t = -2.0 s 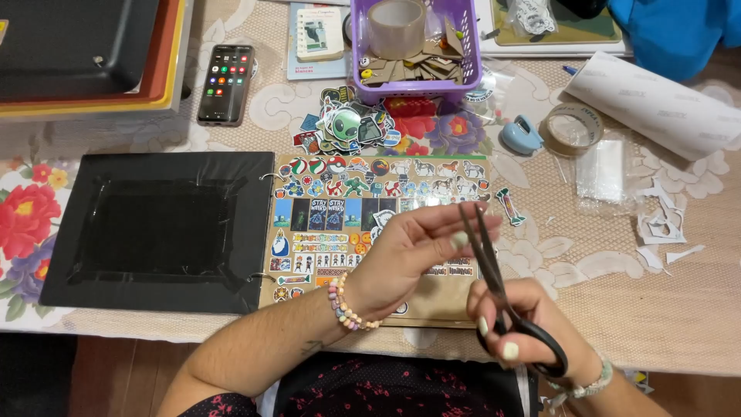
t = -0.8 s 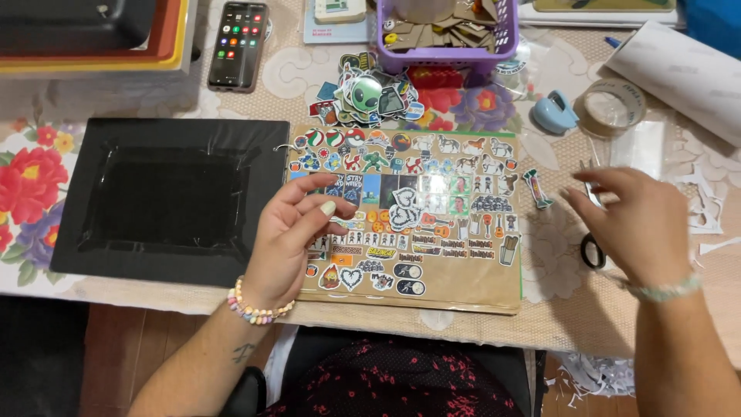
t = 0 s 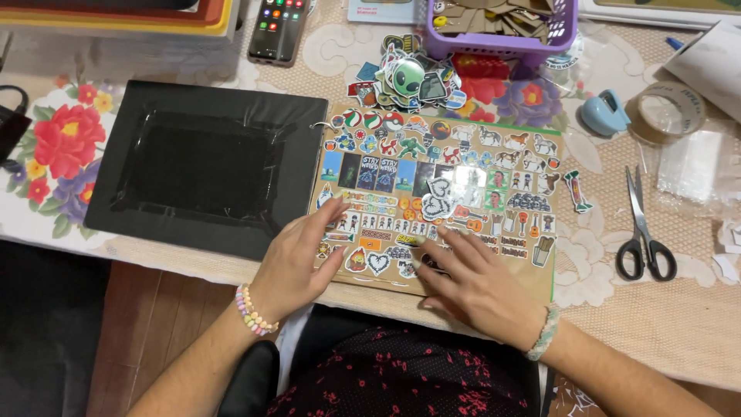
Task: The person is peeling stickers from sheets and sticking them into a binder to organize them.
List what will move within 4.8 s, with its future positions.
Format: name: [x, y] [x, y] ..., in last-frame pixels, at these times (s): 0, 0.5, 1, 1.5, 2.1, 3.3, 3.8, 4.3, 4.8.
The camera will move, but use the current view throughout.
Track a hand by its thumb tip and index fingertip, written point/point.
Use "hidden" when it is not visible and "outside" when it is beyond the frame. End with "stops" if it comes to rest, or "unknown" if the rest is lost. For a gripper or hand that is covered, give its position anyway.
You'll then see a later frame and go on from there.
ring-bound sticker binder: [322, 191] [322, 191] [328, 185] [327, 185] [328, 178] [327, 166] [325, 176] [329, 171] [329, 184]
left hand: [344, 250]/[338, 199] [370, 287]/[380, 245] [394, 309]/[424, 307] [380, 293]/[428, 356] [383, 241]/[408, 276] [398, 243]/[409, 231] [403, 249]/[415, 229] [392, 247]/[393, 201] [383, 273]/[404, 278]
right hand: [419, 307]/[416, 267] [466, 310]/[474, 253] [455, 299]/[448, 266] [478, 302]/[469, 284] [506, 277]/[508, 264] [379, 267]/[371, 228] [426, 326]/[409, 260] [354, 310]/[365, 282] [405, 372]/[389, 316]

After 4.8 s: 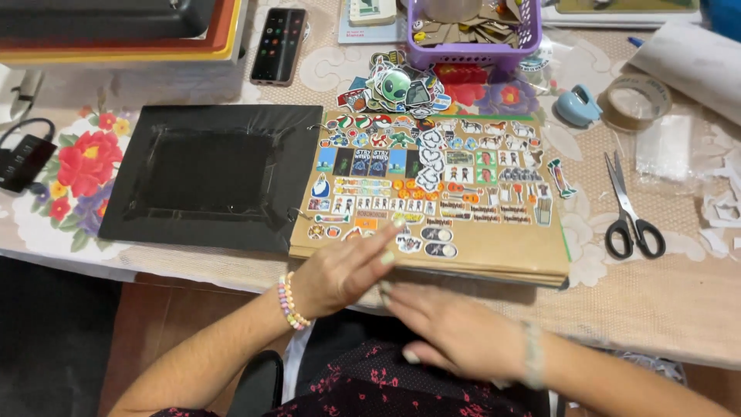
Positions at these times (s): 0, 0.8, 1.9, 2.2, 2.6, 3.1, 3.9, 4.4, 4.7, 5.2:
black-and-white heart sticker: hidden [425, 115] [433, 158] [436, 154] [422, 205] [432, 208] [429, 215] [435, 223] [457, 236] [461, 258]
left hand: [376, 261]/[393, 258] [402, 307]/[409, 307] [386, 274]/[372, 212] [379, 215]/[382, 175] [397, 204]/[405, 176] [420, 218]/[432, 212] [395, 215]/[422, 212] [419, 226]/[428, 217] [447, 247]/[422, 202] [431, 267]/[427, 210]
right hand: [403, 356]/[386, 305] [431, 106]/[452, 129] [435, 157]/[443, 156] [443, 152]/[436, 148] [449, 213]/[434, 215] [450, 220]/[445, 225] [441, 225]/[444, 215] [449, 228]/[450, 220] [474, 223]/[468, 229] [468, 254]/[455, 221]

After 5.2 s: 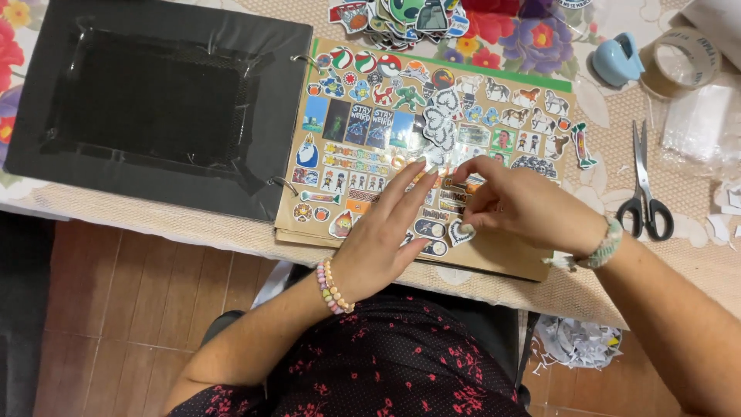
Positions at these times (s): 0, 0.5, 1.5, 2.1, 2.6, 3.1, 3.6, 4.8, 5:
black-and-white heart sticker: hidden hidden hidden hidden [453, 108] [445, 99] [475, 202] [478, 171] [485, 191]
left hand: [427, 240]/[434, 176] [423, 240]/[427, 173] [387, 269]/[401, 126] [405, 269]/[417, 100] [384, 203]/[369, 94] [375, 169]/[370, 88] [451, 210]/[466, 193] [452, 177]/[457, 136] [428, 174]/[458, 147]
right hand: [469, 228]/[459, 188] [464, 223]/[451, 188] [496, 201]/[480, 192] [492, 180]/[494, 188] [492, 103]/[484, 90] [448, 111]/[438, 66] [492, 205]/[505, 197] [484, 172]/[504, 125] [488, 190]/[507, 191]

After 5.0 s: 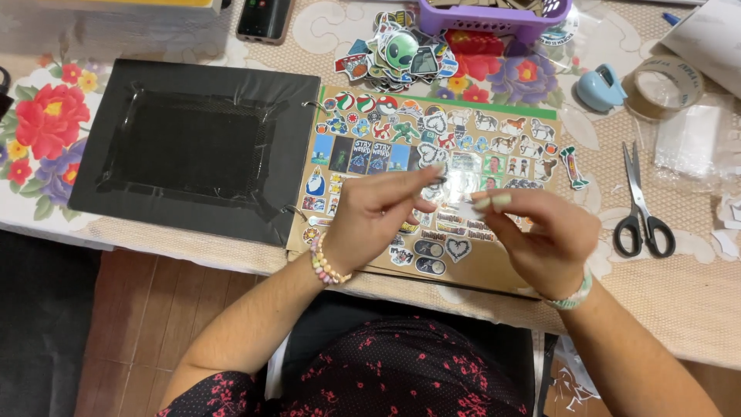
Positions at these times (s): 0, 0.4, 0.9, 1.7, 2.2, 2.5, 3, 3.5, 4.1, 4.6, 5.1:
black-and-white heart sticker: [469, 208] [455, 226] [446, 268] [438, 262] [442, 253] [443, 245] [487, 239] [502, 250] [481, 251] stops
black-and-white heart sticker: [433, 185] [388, 172] [380, 168] stops
left hand: [416, 195]/[439, 170] [388, 172]/[403, 161] [437, 264]/[439, 270] [428, 261]/[433, 264] [432, 263]/[437, 261] [434, 250]/[435, 249] [478, 255]/[483, 259] [459, 255]/[469, 246] [455, 270]/[462, 245] [458, 269]/[465, 249] [454, 281]/[463, 253]
right hand: [473, 208]/[487, 207] [460, 240]/[455, 244] [471, 303]/[463, 296] [454, 250]/[458, 268] [455, 237]/[456, 259] [454, 229]/[455, 242] [508, 271]/[497, 258] [511, 258]/[515, 245] [491, 254]/[492, 240] [485, 255]/[488, 238] [501, 277]/[479, 260]

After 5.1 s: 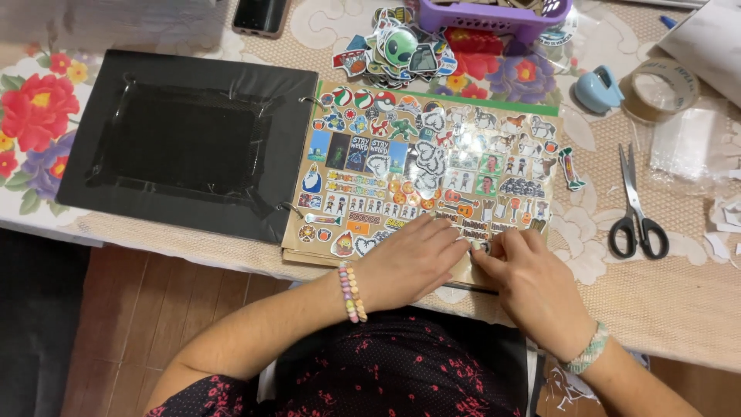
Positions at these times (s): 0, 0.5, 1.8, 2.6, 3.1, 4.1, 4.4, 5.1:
small piece of clear tape: hidden hidden [410, 7] outside [449, 54] [473, 212] [482, 206] [512, 251]
left hand: [453, 277]/[462, 250] [377, 199]/[381, 181] outside/[405, 1] outside [446, 55]/[450, 55] [454, 217]/[456, 212] [462, 210]/[466, 203] [446, 270]/[450, 249]
right hand: [499, 274]/[477, 257] [558, 230]/[545, 217] [685, 206]/[679, 198] [689, 207]/[685, 196] [683, 188]/[688, 186] [490, 208]/[494, 204] [501, 205]/[504, 183] [534, 241]/[530, 248]

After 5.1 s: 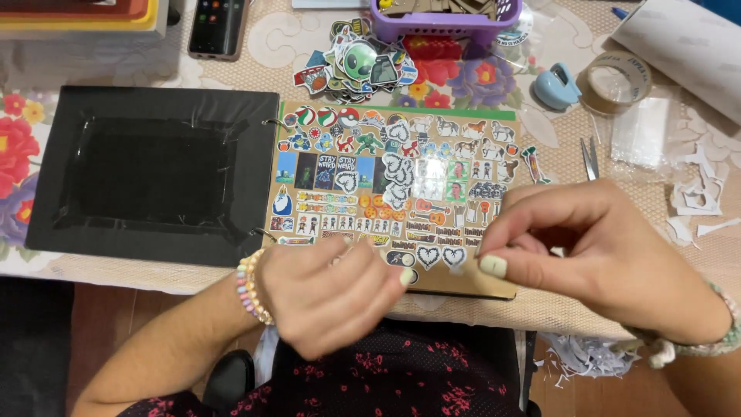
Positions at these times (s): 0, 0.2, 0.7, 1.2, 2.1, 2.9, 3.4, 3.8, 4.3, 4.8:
small piece of clear tape: [463, 271] [458, 287] [464, 314] [463, 292] [456, 266] [453, 269] [451, 271] [455, 262] [482, 241] [506, 229]
left hand: [399, 297]/[402, 277] [418, 299]/[422, 315] [445, 311]/[450, 332] [447, 327]/[441, 300] [442, 267]/[450, 220] [437, 265]/[443, 263] [434, 274]/[444, 249] [444, 267]/[447, 258] [483, 252]/[475, 231] [504, 240]/[509, 223]
right hand: [482, 261]/[481, 266] [484, 285]/[478, 296] [481, 308]/[487, 322] [477, 290]/[478, 297] [463, 292]/[479, 277] [484, 288]/[475, 275] [476, 293]/[479, 283] [467, 267]/[473, 262] [491, 247]/[497, 248] [513, 234]/[509, 238]

